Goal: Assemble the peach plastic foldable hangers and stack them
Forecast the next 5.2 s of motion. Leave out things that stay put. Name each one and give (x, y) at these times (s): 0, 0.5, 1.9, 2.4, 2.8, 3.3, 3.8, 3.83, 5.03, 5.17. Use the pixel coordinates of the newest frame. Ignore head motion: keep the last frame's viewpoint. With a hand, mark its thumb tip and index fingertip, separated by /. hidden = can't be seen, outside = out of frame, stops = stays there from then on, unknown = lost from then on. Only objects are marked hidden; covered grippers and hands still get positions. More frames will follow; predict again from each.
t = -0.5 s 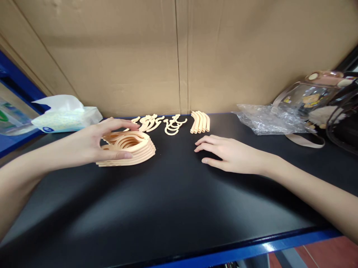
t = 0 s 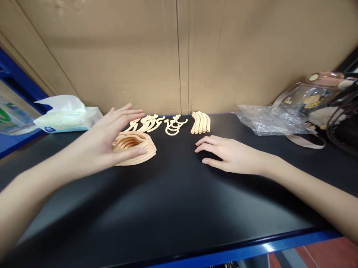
peach hanger arm: (208, 122) (207, 122) (195, 161) (195, 169) (199, 176) stops
peach hanger arm: (205, 122) (204, 122) (194, 156) (194, 165) (197, 171) stops
peach hanger hook: (180, 124) (180, 124) (180, 124) (180, 124) (180, 124) (178, 122) (178, 117) (178, 117) (206, 151) (206, 152)
left hand: (148, 150)/(147, 117) (195, 173)/(193, 152) (191, 164)/(189, 150) (186, 172)/(184, 170) (184, 176)/(184, 173) (190, 177)/(186, 175) stops
right hand: (204, 161)/(197, 155) (209, 130)/(206, 122) (202, 162)/(199, 160) (202, 171)/(196, 168) (195, 166)/(197, 159) (181, 119)/(181, 120) (181, 119)/(182, 120) (183, 120)/(183, 121) (208, 156)/(214, 158) (208, 157)/(214, 158)

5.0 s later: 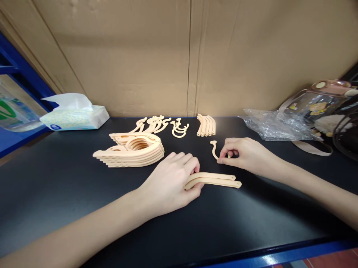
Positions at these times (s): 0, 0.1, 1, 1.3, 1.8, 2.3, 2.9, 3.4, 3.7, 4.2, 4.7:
small peach hanger end clip: (142, 125) (142, 125) (142, 125) (143, 124) (188, 104) (204, 149) (206, 151) (198, 159) (196, 155) (195, 154) (189, 151)
small peach hanger end clip: (138, 125) (138, 125) (138, 125) (135, 127) (188, 99) (205, 147) (206, 149) (204, 151) (201, 149) (199, 148) (200, 145)
right hand: (218, 159)/(223, 162) (217, 160)/(223, 162) (222, 137)/(225, 142) (222, 139)/(223, 145) (222, 139)/(222, 144) (219, 143)/(222, 148) (213, 156)/(205, 152) (213, 152)/(207, 154) (211, 153)/(205, 152) (213, 153)/(203, 152) (212, 153)/(204, 147)

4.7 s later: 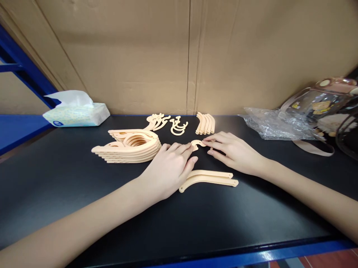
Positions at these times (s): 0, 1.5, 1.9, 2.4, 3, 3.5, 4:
peach hanger arm: (208, 179) (208, 179) (208, 179) (210, 181) (208, 170) (177, 169) (191, 161)
peach hanger hook: hidden (210, 154) (214, 140) (213, 140) (213, 142) (212, 144) (214, 141)
left hand: (195, 159)/(194, 148) (198, 193)/(186, 187) (203, 191)/(196, 181) (202, 192)/(195, 185) (206, 166)/(194, 165) (195, 143)/(199, 155) (195, 164)/(188, 170)
right hand: (209, 151)/(201, 145) (219, 147)/(221, 150) (212, 148)/(216, 151) (210, 151)/(214, 154) (210, 152)/(214, 155) (209, 154)/(213, 158) (209, 151)/(212, 149)

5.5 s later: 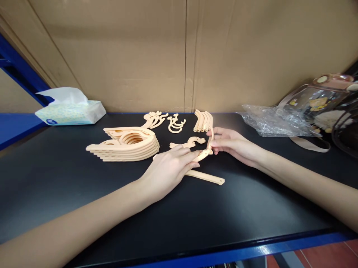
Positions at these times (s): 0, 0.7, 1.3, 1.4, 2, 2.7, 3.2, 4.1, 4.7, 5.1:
peach hanger arm: (197, 159) (198, 159) (199, 159) (199, 159) (200, 159) (199, 159) (199, 160) (176, 162) (168, 170) (166, 174)
peach hanger arm: (202, 176) (202, 176) (202, 176) (202, 176) (202, 176) (202, 176) (202, 176) (194, 168) (203, 159) (204, 158)
peach hanger hook: (212, 138) (211, 137) (208, 138) (208, 138) (210, 137) (210, 136) (211, 135) (187, 127) (188, 132) (190, 136)
left hand: (197, 162)/(201, 159) (197, 163)/(199, 159) (197, 164)/(201, 158) (197, 164)/(202, 158) (199, 165)/(200, 158) (197, 165)/(197, 161) (196, 165)/(194, 164) (189, 145)/(187, 155) (189, 147)/(196, 153) (190, 150)/(196, 154)
right hand: (209, 144)/(206, 136) (207, 145)/(203, 133) (207, 145)/(199, 132) (207, 145)/(200, 134) (207, 145)/(204, 134) (205, 146)/(204, 130) (205, 147)/(205, 132) (203, 166)/(199, 170) (205, 163)/(214, 164) (205, 160)/(213, 158)

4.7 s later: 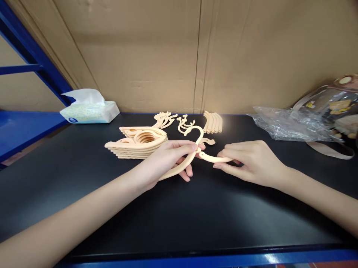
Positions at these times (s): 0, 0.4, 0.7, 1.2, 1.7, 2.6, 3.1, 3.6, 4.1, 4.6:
peach hanger arm: (180, 168) (179, 172) (178, 174) (178, 175) (181, 173) (147, 171) (147, 166) (210, 174) (223, 172) (226, 169)
peach hanger arm: (216, 159) (217, 158) (216, 159) (214, 163) (215, 166) (223, 166) (220, 150) (223, 139) (217, 135) (221, 145)
peach hanger hook: (200, 132) (202, 136) (201, 135) (201, 134) (203, 136) (212, 146) (215, 144) (214, 138) (220, 147) (222, 153)
left hand: (202, 147)/(207, 153) (203, 150)/(208, 154) (203, 152)/(208, 153) (203, 156)/(208, 156) (203, 155)/(205, 170) (206, 165)/(193, 180) (209, 171)/(193, 179) (213, 180)/(208, 174) (208, 174)/(205, 170) (207, 171)/(206, 166)
right hand: (216, 164)/(225, 165) (217, 160)/(224, 159) (216, 162)/(223, 160) (216, 167)/(223, 165) (215, 171)/(230, 171) (216, 173)/(235, 167) (221, 157)/(223, 134) (221, 152)/(223, 153) (232, 146)/(228, 150) (232, 145)/(221, 147)

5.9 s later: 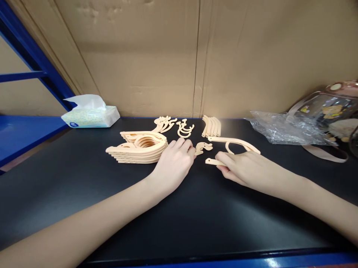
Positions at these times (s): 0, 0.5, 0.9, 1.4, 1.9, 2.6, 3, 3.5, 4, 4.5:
peach hanger arm: (216, 162) (218, 158) (216, 157) (219, 161) (217, 164) (215, 171) (213, 172) (213, 172) (212, 173) (211, 174)
peach hanger arm: (234, 141) (233, 137) (235, 128) (232, 131) (232, 131) (228, 137) (227, 140) (226, 142) stops
peach hanger hook: (228, 148) (227, 144) (230, 138) (228, 141) (227, 142) (223, 147) (222, 150) (221, 152) stops
small peach hanger end clip: (198, 152) (200, 159) (203, 156) (203, 162) (202, 165) (206, 170) hidden hidden hidden hidden
left hand: (195, 154)/(191, 155) (192, 156)/(192, 159) (187, 163)/(198, 158) (206, 166)/(195, 171) (207, 175)/(197, 176) (205, 176)/(198, 174) (204, 174)/(197, 174) (205, 173)/(195, 174) (207, 176)/(196, 178) (205, 177)/(194, 180)
right hand: (221, 165)/(225, 167) (219, 161)/(223, 160) (218, 162)/(219, 159) (218, 166)/(217, 163) (217, 168)/(217, 165) (215, 175)/(217, 172) (215, 176)/(222, 176) (214, 176)/(223, 177) (214, 176)/(219, 178) (214, 178)/(217, 178)

